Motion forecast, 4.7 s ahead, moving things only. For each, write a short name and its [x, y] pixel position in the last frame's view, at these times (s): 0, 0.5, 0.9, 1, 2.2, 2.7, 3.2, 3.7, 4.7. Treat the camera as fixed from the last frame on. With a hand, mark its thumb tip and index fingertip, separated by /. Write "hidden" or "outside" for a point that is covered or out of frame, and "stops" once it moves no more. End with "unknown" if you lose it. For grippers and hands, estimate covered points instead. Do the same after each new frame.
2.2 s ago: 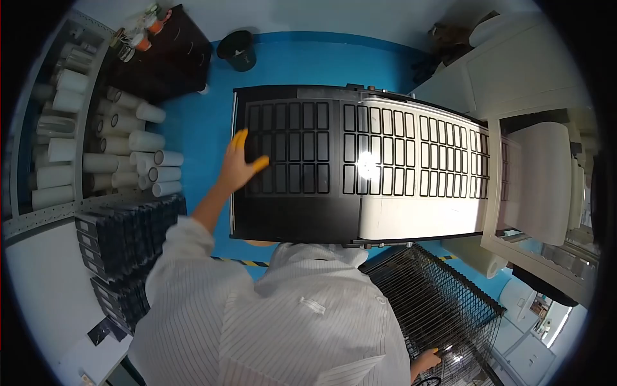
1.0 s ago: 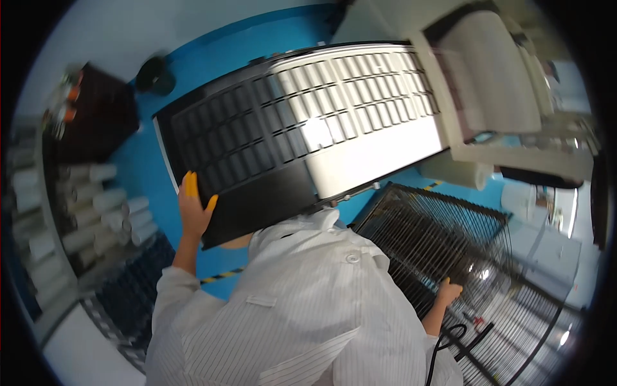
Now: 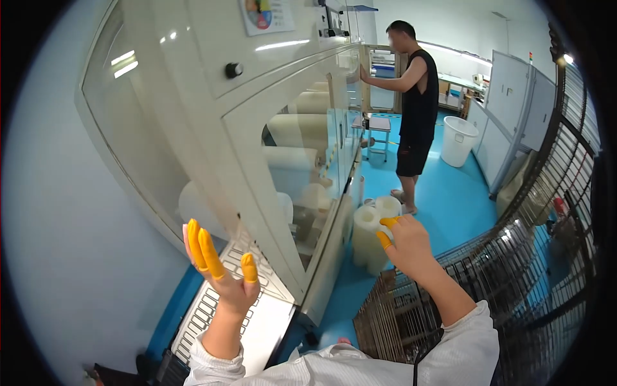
left hand: [245, 252]/[212, 228] [251, 227]/[216, 204] [257, 227]/[230, 202] [259, 224]/[234, 201] [271, 222]/[249, 198] [291, 327]/[291, 313] outside/[267, 385] [281, 380]/[280, 375] [278, 380]/[275, 377]
right hand: [386, 234]/[388, 223] [372, 241]/[375, 232] [351, 291]/[357, 280] [351, 306]/[355, 293] [384, 327]/[388, 316] [389, 328]/[388, 318] [393, 326]/[392, 319] [395, 326]/[394, 321] [397, 328]/[397, 322]

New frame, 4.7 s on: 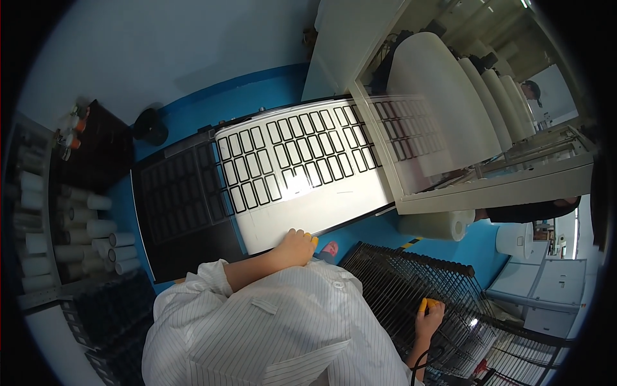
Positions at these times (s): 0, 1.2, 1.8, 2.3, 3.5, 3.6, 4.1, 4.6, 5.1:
left hand: [307, 254]/[306, 248] [310, 254]/[305, 249] [313, 254]/[313, 244] [385, 235]/[398, 222] [385, 267]/[399, 259] [358, 269]/[369, 261] [334, 262]/[334, 251] [332, 263]/[333, 252] [332, 268]/[333, 255]

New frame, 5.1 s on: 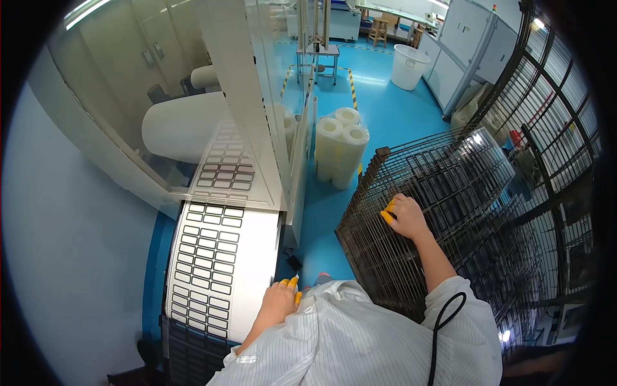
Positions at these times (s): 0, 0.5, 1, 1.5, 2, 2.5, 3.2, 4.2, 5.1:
small silver blade: [297, 276] [296, 278] [295, 278] [293, 279] [293, 278] [292, 279] [295, 278] [305, 281] [346, 338]
left hand: [299, 299]/[290, 291] [298, 300]/[290, 294] [297, 302]/[289, 297] [295, 300]/[287, 295] [295, 302]/[287, 297] [295, 303]/[288, 297] [295, 302]/[286, 296] [298, 299]/[290, 293] [355, 350]/[351, 349]
right hand: [392, 217]/[393, 211] [392, 214]/[393, 209] [393, 216]/[392, 209] [392, 216]/[393, 209] [393, 215]/[392, 209] [392, 215]/[392, 209] [387, 215]/[392, 211] [382, 214]/[387, 214] [387, 202]/[390, 197]

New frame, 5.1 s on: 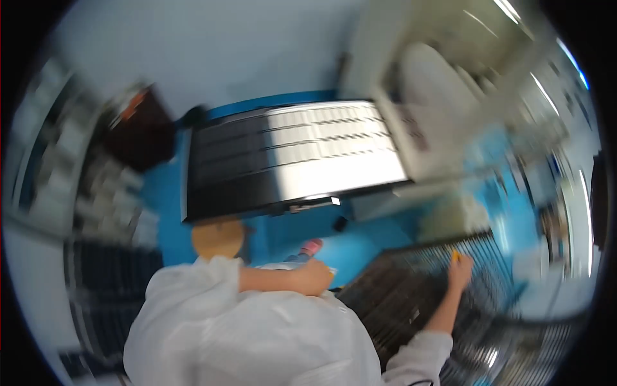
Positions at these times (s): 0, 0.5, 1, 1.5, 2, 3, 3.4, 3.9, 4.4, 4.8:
left hand: [321, 286]/[320, 282] [305, 291]/[302, 286] [264, 263]/[260, 258] [261, 265]/[258, 263] [267, 279]/[263, 276] [273, 291]/[273, 288] [282, 290]/[282, 288] [282, 290]/[278, 286] [278, 293]/[274, 290] [276, 292]/[272, 288]

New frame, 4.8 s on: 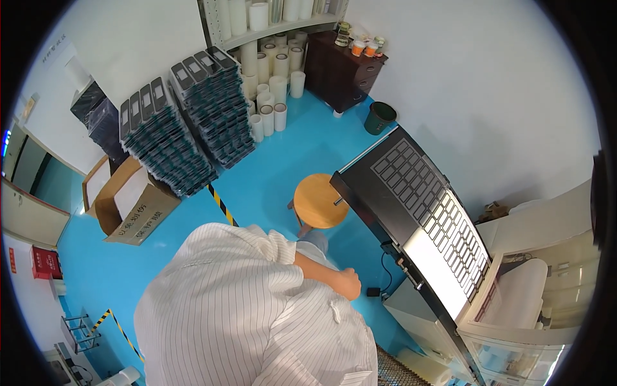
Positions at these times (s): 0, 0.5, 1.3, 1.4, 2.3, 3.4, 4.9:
left hand: [343, 294]/[344, 289] [340, 292]/[342, 287] [343, 291]/[343, 286] [343, 291]/[343, 286] [339, 294]/[340, 289] [337, 290]/[342, 285] [353, 290]/[358, 286]

